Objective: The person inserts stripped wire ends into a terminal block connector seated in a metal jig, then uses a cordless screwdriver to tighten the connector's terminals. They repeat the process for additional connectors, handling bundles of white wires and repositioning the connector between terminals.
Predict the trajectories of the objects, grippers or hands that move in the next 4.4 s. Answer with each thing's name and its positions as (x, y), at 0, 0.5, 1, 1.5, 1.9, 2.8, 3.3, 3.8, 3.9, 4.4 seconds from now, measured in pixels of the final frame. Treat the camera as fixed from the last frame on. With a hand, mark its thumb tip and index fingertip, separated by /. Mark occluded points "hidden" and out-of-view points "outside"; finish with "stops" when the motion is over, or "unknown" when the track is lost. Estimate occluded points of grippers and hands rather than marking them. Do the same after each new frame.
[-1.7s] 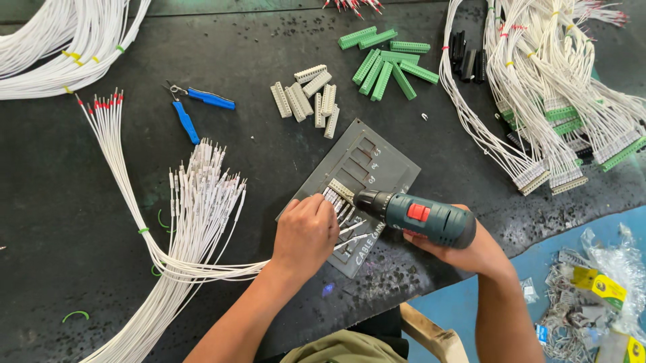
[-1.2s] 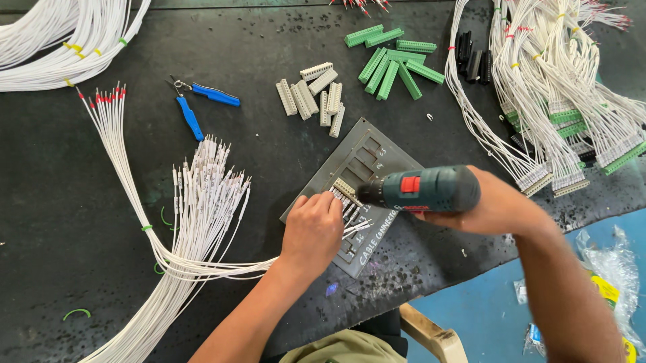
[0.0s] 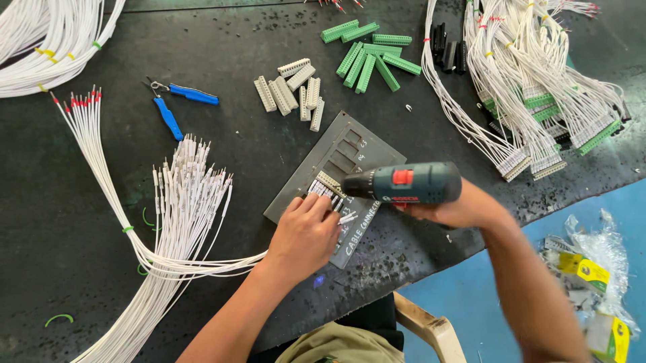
teal cordless screwdriver: (409, 184) (406, 193) (408, 195) (408, 197) (408, 197) (411, 201) stops
thin bundle of red-tipped white wires: (143, 251) (138, 257) (138, 258) (138, 257) (136, 257) (134, 259) stops
left hand: (338, 228)/(333, 225) (340, 240)/(334, 236) (338, 238)/(334, 236) (326, 234)/(328, 222) (326, 227)/(324, 227) (317, 220)/(311, 228) (318, 221)/(313, 231) (317, 231)/(316, 235) (315, 233)/(315, 236) (320, 223)/(317, 231)
right hand: (406, 214)/(394, 195) (402, 220)/(400, 202) (403, 222)/(400, 202) (403, 223)/(401, 203) (404, 223)/(402, 203) (406, 227)/(405, 205) stops

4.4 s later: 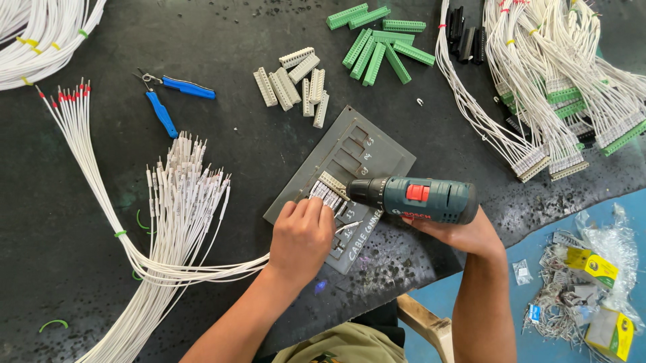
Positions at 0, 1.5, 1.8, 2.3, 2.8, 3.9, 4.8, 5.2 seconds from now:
teal cordless screwdriver: (420, 200) (396, 186) (395, 174) (398, 184) (410, 181) (420, 197) (420, 199) (418, 202)
right hand: (412, 224)/(412, 203) (421, 213)/(416, 189) (409, 203)/(415, 182) (421, 208)/(422, 188) (424, 214)/(420, 192) (415, 224)/(412, 204) stops

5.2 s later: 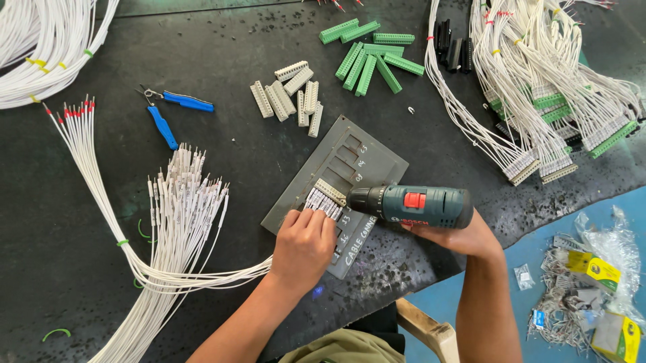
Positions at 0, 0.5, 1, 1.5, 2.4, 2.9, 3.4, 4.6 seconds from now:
teal cordless screwdriver: (416, 206) (415, 211) (425, 208) (406, 203) (422, 205) (419, 187) (422, 194) (422, 194)
thin bundle of red-tipped white wires: (137, 264) (143, 261) (146, 260) (144, 263) (144, 249) (140, 259) (140, 259) (168, 293)
beige terminal block connector: (331, 192) (331, 192) (331, 192) (331, 192) (331, 192) (331, 192) (316, 186) hidden
left hand: (327, 232)/(325, 236) (333, 220)/(327, 228) (334, 220)/(330, 226) (334, 227)/(331, 231) (328, 203)/(321, 206) (459, 336)/(469, 320) unknown
right hand: (412, 232)/(409, 212) (408, 236)/(406, 222) (420, 237)/(418, 217) (431, 225)/(420, 203) (425, 213)/(417, 182) (395, 208)/(394, 174) (331, 214)/(329, 185) (350, 291)/(341, 275)

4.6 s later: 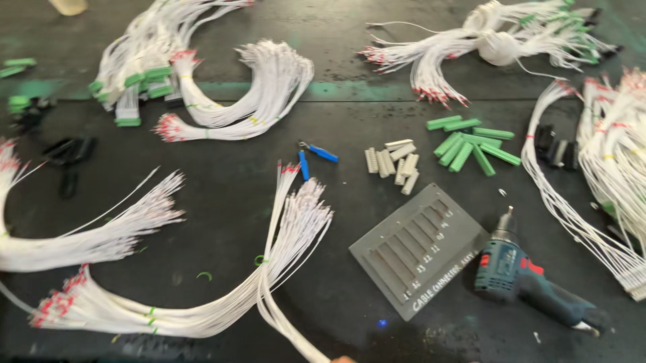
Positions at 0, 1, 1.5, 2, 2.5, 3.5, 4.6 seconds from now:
thin bundle of red-tipped white wires: (265, 298) (242, 312) (262, 297) (261, 310) stops
beige terminal block connector: hidden (436, 320) (402, 234) (402, 253) (397, 254) (388, 251) (388, 251)
left hand: (382, 358)/(378, 347) outside/(329, 353) (377, 256)/(373, 255) (369, 287)/(363, 292) (379, 289)/(370, 294) (376, 282)/(381, 281) (383, 288)/(388, 282)
right hand: outside/(412, 349) (420, 353)/(418, 340) (394, 234)/(380, 223) (401, 276)/(388, 263) (404, 273)/(388, 264) (397, 269)/(382, 261) (398, 268)/(383, 261)

